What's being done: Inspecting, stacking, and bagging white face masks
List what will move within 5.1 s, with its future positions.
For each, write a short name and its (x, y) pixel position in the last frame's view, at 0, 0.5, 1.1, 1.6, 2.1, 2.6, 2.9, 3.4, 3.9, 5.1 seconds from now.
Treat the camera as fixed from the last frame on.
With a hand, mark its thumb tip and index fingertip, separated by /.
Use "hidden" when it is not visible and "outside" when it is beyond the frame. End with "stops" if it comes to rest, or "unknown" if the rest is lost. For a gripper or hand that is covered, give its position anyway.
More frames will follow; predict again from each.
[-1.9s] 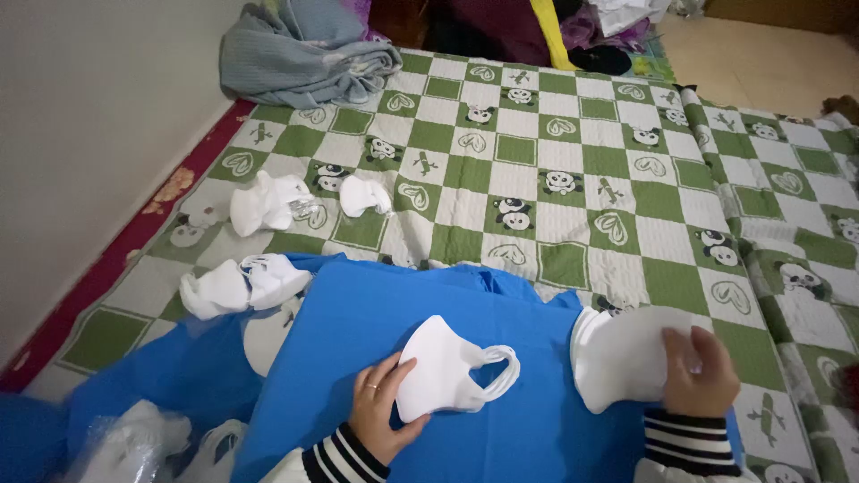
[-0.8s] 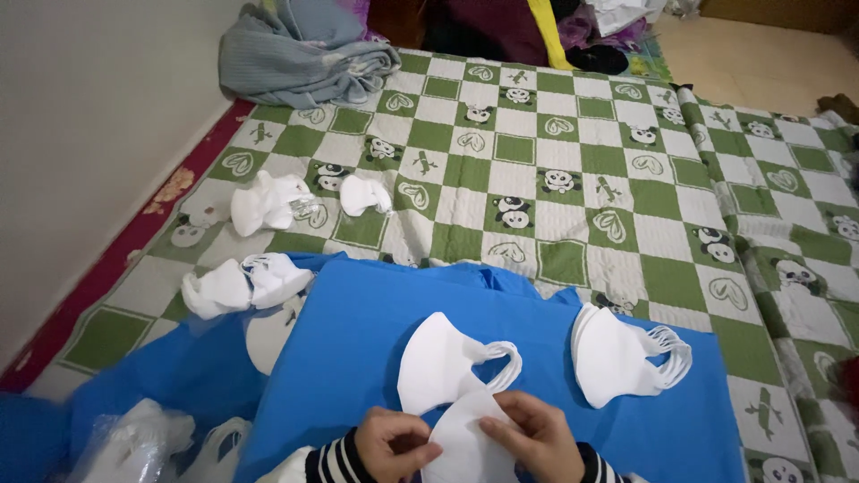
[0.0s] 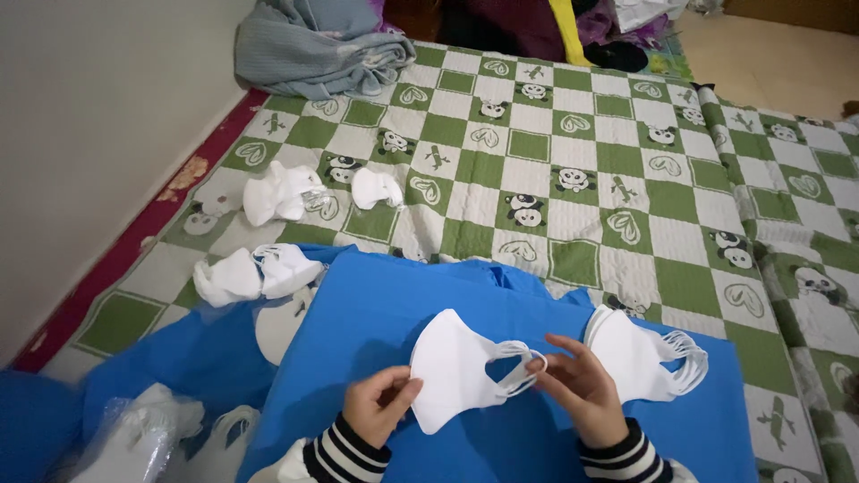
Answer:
white face mask: (455, 376) (452, 366) (454, 362) (450, 358) (450, 357) stops
left hand: (419, 383)/(418, 380) (418, 379)/(412, 358) (416, 374)/(413, 350) (415, 373)/(414, 353) (449, 412)/(419, 345) (442, 411)/(420, 345) (443, 409)/(426, 358) stops
right hand: (542, 378)/(546, 339) (535, 378)/(527, 355) (531, 379)/(522, 349) (530, 377)/(521, 348) (530, 378)/(521, 349) (529, 378)/(519, 350) (530, 378)/(520, 349) (570, 364)/(567, 330) (637, 339)/(645, 320) (671, 327)/(681, 330)

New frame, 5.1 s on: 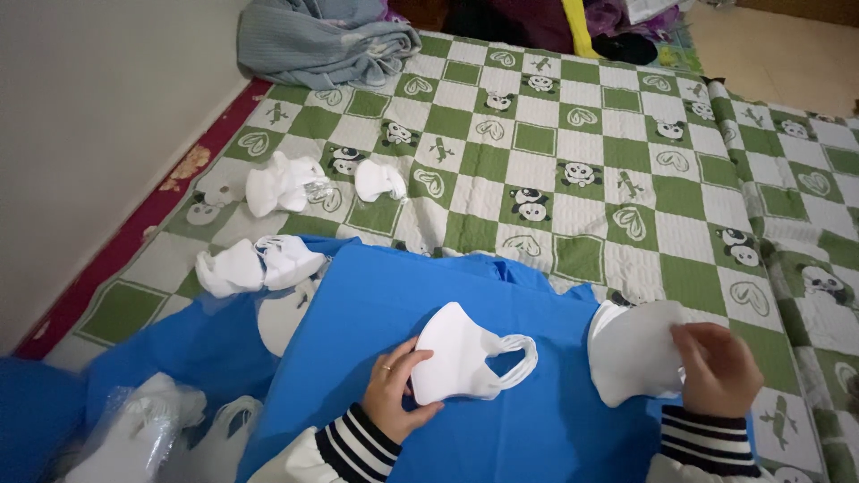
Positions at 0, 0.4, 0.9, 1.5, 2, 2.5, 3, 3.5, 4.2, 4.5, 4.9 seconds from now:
white face mask: (642, 350) (613, 376) (506, 437) (469, 399) (455, 362) stops
left hand: (444, 404)/(429, 353) (433, 382)/(418, 343) (458, 462)/(464, 426) (431, 403)/(437, 390) (420, 378)/(419, 361) (424, 379)/(417, 361) (424, 379)/(418, 357) (438, 393)/(418, 350) (443, 402)/(421, 347) stops
right hand: (677, 327)/(687, 331) (648, 348)/(662, 344) (526, 399)/(530, 391) (531, 414)/(526, 361) (539, 379)/(547, 342) (538, 378)/(532, 359) (537, 381)/(530, 351) (537, 382)/(535, 346) (525, 386)/(526, 347) (528, 387)/(525, 365) (528, 380)/(526, 362)

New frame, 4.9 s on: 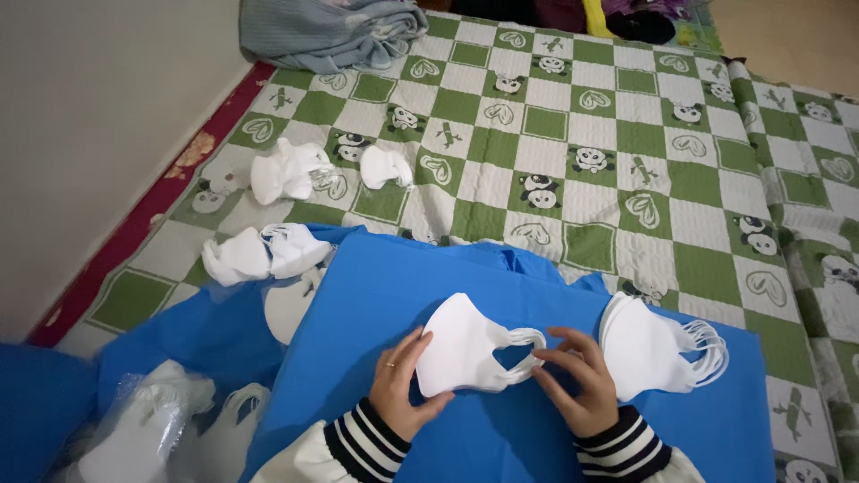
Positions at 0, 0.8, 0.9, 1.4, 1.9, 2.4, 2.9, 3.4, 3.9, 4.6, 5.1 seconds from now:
white face mask: (647, 349) (647, 349) (647, 349) (647, 349) (647, 349) (652, 344) (658, 337) (682, 334) (576, 377) (473, 425) (453, 363)
left hand: (453, 393)/(429, 335) (452, 387)/(429, 336) (451, 385)/(431, 337) (451, 385)/(431, 336) (452, 384)/(433, 336) (453, 383)/(433, 335) (454, 384)/(433, 334) (452, 384)/(432, 335) (448, 380)/(436, 340) (440, 421)/(442, 406) (420, 362)/(424, 357)
right hand: (536, 370)/(535, 352) (535, 367)/(532, 339) (533, 366)/(530, 339) (598, 339)/(602, 318) (648, 343)/(661, 310) (643, 341)/(668, 315) (672, 330)/(699, 317) (714, 323)/(741, 327) (593, 380)/(603, 376) (506, 436)/(503, 394) (544, 367)/(553, 338)

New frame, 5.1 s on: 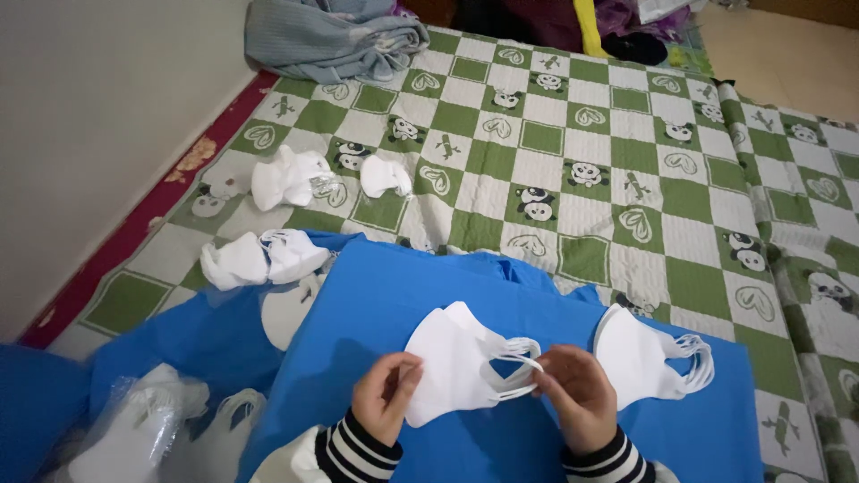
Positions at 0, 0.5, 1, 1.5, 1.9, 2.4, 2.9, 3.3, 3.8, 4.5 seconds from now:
white face mask: (450, 370) (457, 353) (459, 354) (458, 355) (456, 353) (458, 352) stops
white face mask: (635, 357) (635, 357) (635, 357) (635, 357) (635, 357) (635, 357) (635, 357) (635, 357) (643, 350) (645, 336)
left hand: (416, 370)/(421, 364) (439, 384)/(422, 350) (444, 390)/(427, 361) (457, 409)/(429, 349) (452, 402)/(422, 344) (449, 394)/(430, 352) (447, 395)/(431, 352) (449, 396)/(431, 352) (449, 395)/(431, 349) (457, 404)/(431, 347)
right hand: (539, 377)/(548, 348) (544, 370)/(545, 362) (542, 368)/(546, 359) (541, 368)/(537, 357) (534, 370)/(529, 357) (537, 368)/(527, 355) (555, 367)/(545, 354) (654, 343)/(660, 323) (652, 347)/(675, 320) (685, 340)/(697, 338)

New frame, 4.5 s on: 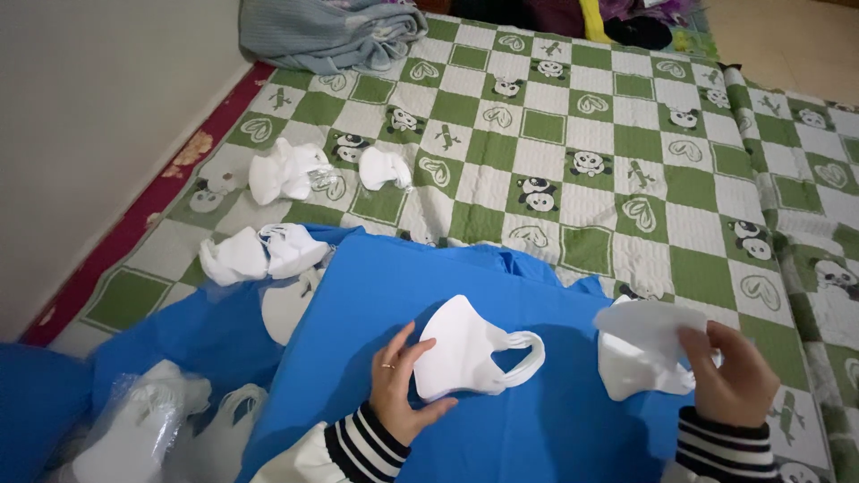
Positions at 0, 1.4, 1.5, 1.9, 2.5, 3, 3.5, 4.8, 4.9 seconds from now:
white face mask: (651, 331) (470, 394) (461, 374) (457, 351) stops
left hand: (459, 399)/(431, 342) (429, 399)/(425, 399) (420, 383)/(419, 384) (415, 364)/(410, 342) (423, 365)/(421, 348) (430, 371)/(423, 345) (430, 372)/(422, 342) (446, 400)/(430, 343) (446, 399)/(430, 342)
right hand: (691, 332)/(703, 330) (542, 410)/(537, 373) (548, 396)/(542, 361) (553, 368)/(548, 356) (550, 366)/(541, 346) (552, 367)/(544, 347) (550, 368)/(539, 350) stops

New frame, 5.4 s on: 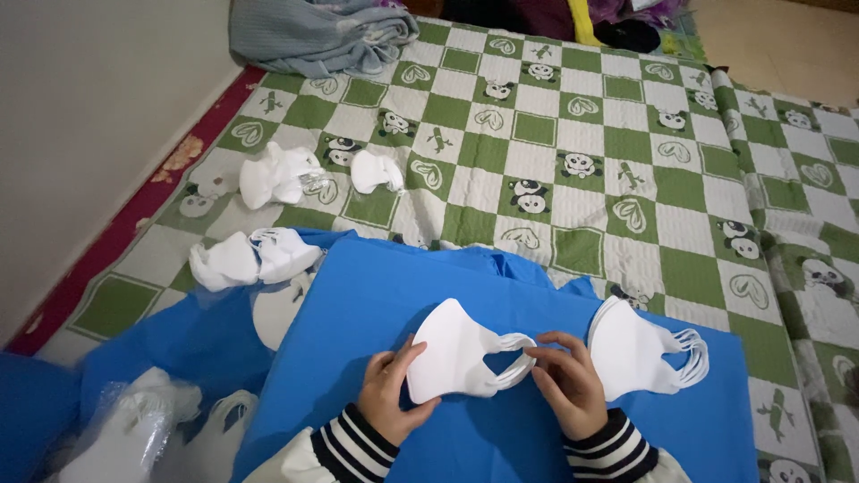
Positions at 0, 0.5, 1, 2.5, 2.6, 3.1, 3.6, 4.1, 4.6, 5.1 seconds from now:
white face mask: (452, 352) (455, 351) (472, 340) (472, 340) (472, 340) (472, 340) (472, 340) hidden hidden hidden
white face mask: (631, 350) (631, 350) (631, 350) (635, 346) (608, 361) (489, 449) (446, 366) (452, 351) stops
left hand: (437, 401)/(420, 344) (437, 398)/(424, 345) (439, 397)/(424, 342) (453, 406)/(424, 341) (439, 389)/(422, 337) (455, 454)/(452, 441) (404, 368)/(402, 372) (407, 358)/(409, 351) (414, 363)/(413, 350) (418, 366)/(415, 347)
right hand: (537, 369)/(527, 351) (538, 369)/(527, 352) (647, 333)/(646, 322) (672, 340)/(684, 341) (641, 353)/(654, 343) (501, 435)/(501, 427) (528, 405)/(524, 358) (539, 373)/(529, 357) (537, 370)/(525, 347) (538, 368)/(525, 350)

